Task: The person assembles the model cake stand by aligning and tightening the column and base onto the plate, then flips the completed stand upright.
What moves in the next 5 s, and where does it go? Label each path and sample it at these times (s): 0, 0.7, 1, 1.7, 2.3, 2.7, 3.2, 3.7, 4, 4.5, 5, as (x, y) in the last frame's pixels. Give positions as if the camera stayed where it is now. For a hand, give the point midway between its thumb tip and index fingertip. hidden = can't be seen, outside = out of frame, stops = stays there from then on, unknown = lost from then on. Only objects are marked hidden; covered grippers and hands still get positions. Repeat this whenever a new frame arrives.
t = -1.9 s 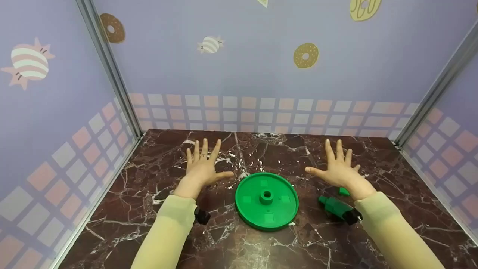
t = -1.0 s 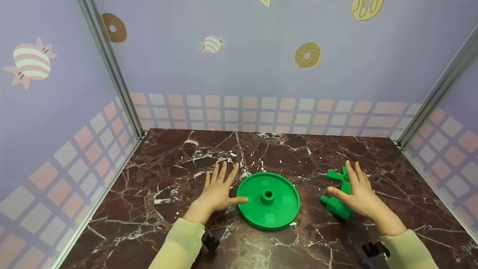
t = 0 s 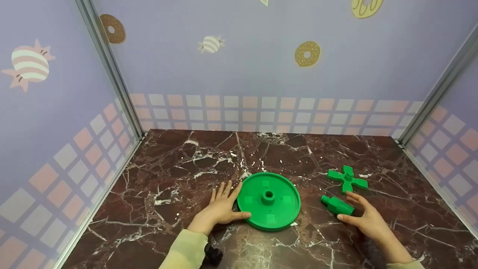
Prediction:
green cylindrical column: (338, 206) (338, 206) (338, 206) (337, 199) (321, 190) (307, 181) (289, 176) (276, 181) (273, 184) (270, 187) (270, 187)
right hand: (338, 199) (337, 203) (338, 204) (336, 196) (321, 187) (308, 176) (284, 168) (271, 172) (268, 176) (265, 178) (266, 179)

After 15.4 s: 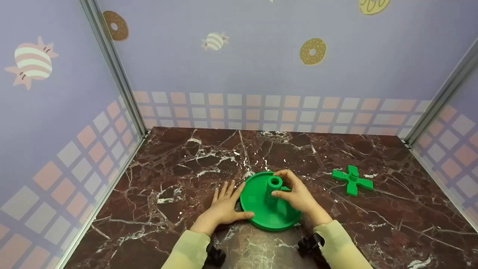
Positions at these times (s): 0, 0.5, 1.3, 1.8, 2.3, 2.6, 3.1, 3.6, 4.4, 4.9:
right hand: (269, 181) (270, 182) (270, 179) (270, 180) (270, 180) (270, 181) (270, 181) (270, 181) (297, 168) (331, 161)

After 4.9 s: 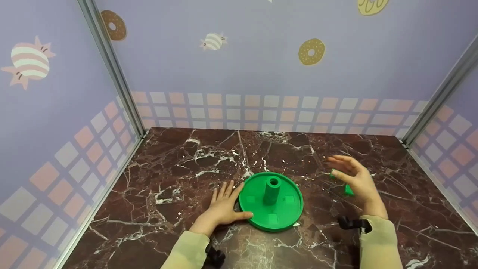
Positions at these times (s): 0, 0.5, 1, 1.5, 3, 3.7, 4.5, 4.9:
green cross-shaped base: (348, 188) (348, 188) (348, 188) (351, 179) (325, 165) (309, 161) (279, 173) (276, 175)
right hand: (330, 161) (355, 163) (360, 171) (356, 178) (330, 166) (317, 160) (288, 166) (284, 169)

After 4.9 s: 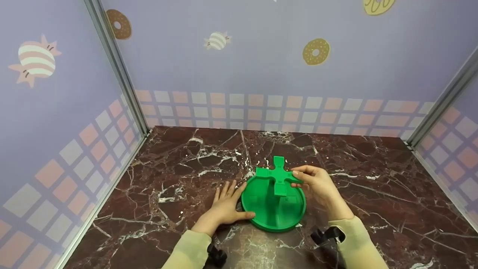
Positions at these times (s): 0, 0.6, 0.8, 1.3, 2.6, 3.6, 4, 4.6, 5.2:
right hand: (287, 169) (286, 173) (286, 174) (285, 180) (280, 169) (280, 178) (280, 179) (280, 181) (285, 161)

